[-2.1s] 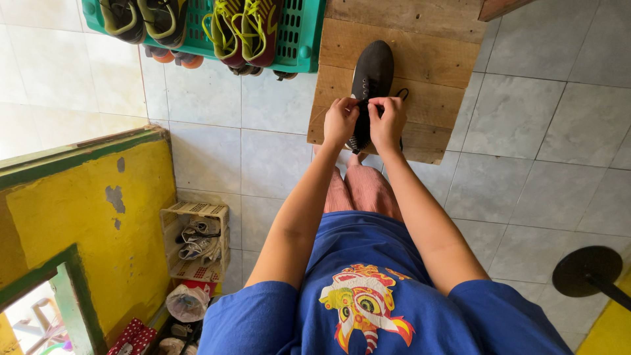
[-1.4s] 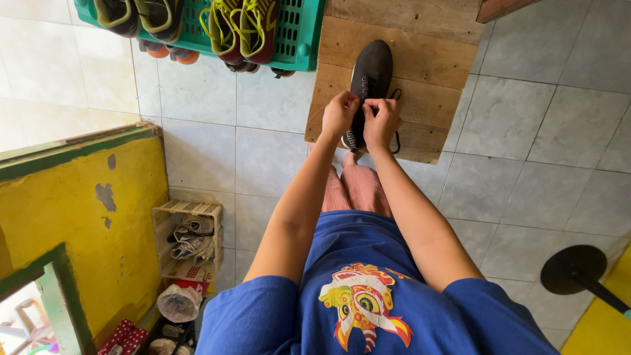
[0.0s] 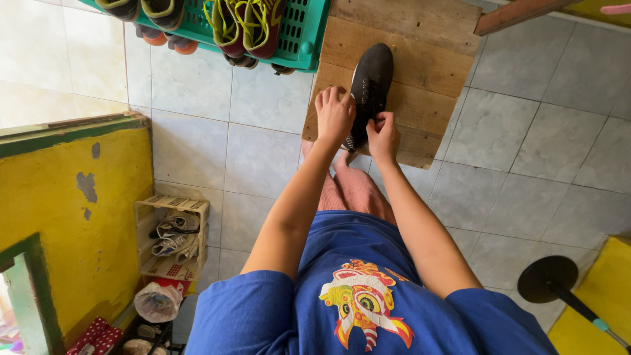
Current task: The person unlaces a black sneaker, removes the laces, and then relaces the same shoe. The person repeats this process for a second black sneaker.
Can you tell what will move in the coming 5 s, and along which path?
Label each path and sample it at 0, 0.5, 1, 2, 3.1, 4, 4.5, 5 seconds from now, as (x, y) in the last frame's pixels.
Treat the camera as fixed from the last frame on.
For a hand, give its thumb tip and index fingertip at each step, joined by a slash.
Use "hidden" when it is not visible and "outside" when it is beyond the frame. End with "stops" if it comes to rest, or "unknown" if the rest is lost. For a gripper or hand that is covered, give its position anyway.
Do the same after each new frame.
black shoelace: (366, 103) (369, 105) (368, 104) (366, 103) (366, 103) (372, 104) (390, 117) (375, 123)
left hand: (353, 108)/(351, 101) (358, 109)/(356, 104) (355, 108)/(354, 100) (352, 107)/(346, 100) (355, 110)/(351, 100) (349, 115)/(347, 108) (382, 98)/(394, 100) (363, 122)/(375, 131)
right hand: (370, 120)/(378, 118) (370, 120)/(379, 118) (371, 119)/(380, 117) (372, 119)/(380, 118) (375, 114)/(385, 103) (412, 118)/(414, 116) (388, 133)/(398, 123) (391, 136)/(389, 129)

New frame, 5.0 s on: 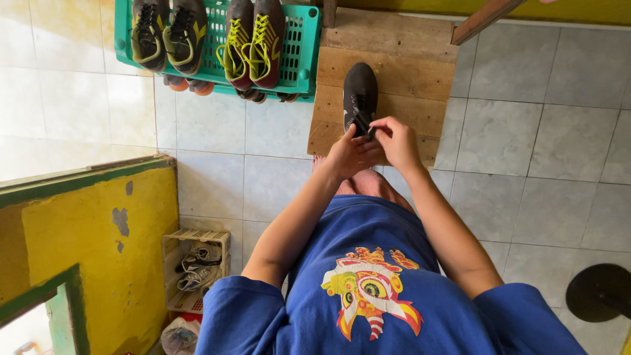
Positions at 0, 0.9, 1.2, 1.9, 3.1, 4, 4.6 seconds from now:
black sneaker: (360, 103) (359, 107) (357, 107) (354, 109) (219, 159) (267, 122) (271, 101)
black shoelace: (363, 124) (359, 122) (356, 120) (351, 117) (217, 155) hidden hidden
left hand: (353, 126)/(366, 135) (356, 138)/(359, 134) (351, 139)/(347, 139) (351, 145)/(336, 144) (215, 183)/(210, 181) (263, 138)/(257, 138) (262, 101)/(259, 96)
right hand: (377, 132)/(374, 127) (365, 138)/(362, 134) (370, 133)/(374, 132) (360, 134)/(364, 127) (228, 175)/(238, 168) (274, 133)/(280, 129) (273, 111)/(283, 97)

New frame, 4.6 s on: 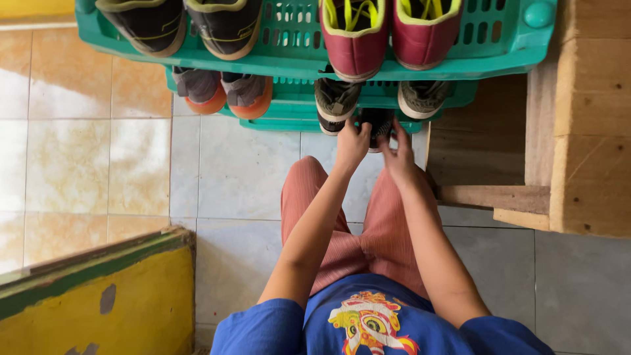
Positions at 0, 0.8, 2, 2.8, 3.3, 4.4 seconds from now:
black sneaker: (331, 125) (331, 125) (331, 125) (331, 125) (322, 141) (320, 130)
black shoelace: hidden hidden hidden (359, 169) (343, 158) (351, 176)
left hand: (365, 124)/(356, 120) (370, 142)/(359, 131) (369, 163)/(370, 160) (350, 155)/(340, 153) (337, 156)/(328, 147) (322, 166)/(316, 179)
right hand: (380, 137)/(395, 117) (383, 136)/(390, 127) (397, 120)/(405, 123) (363, 160)/(358, 155) (348, 151)/(343, 131) (359, 180)/(343, 168)

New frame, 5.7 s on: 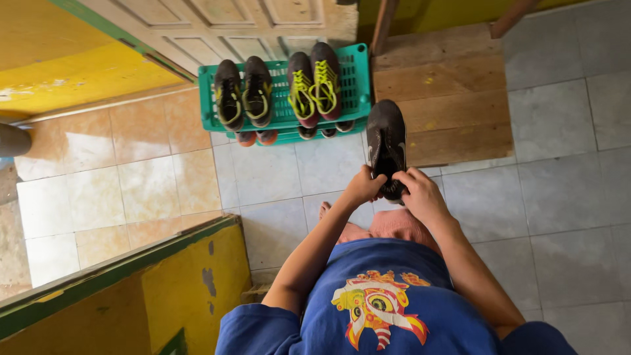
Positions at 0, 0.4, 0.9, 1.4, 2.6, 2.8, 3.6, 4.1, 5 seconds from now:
black shoelace: (396, 187) (397, 182) (397, 177) (401, 168) (407, 146) (405, 119) (399, 174) stops
left hand: (383, 177)/(372, 176) (380, 172)/(365, 169) (366, 179)/(352, 172) (384, 170)/(385, 162) (396, 102)/(395, 98) (368, 98)/(369, 95) (391, 148)/(392, 145) (381, 156)/(377, 156) (376, 171)/(376, 169)
right hand: (405, 190)/(395, 178) (402, 183)/(393, 168) (397, 173)/(395, 168) (397, 166)/(396, 162) (421, 144)/(425, 137) (434, 141)/(434, 141) (399, 151)/(396, 150) (387, 161)/(388, 157) (385, 174)/(384, 174)

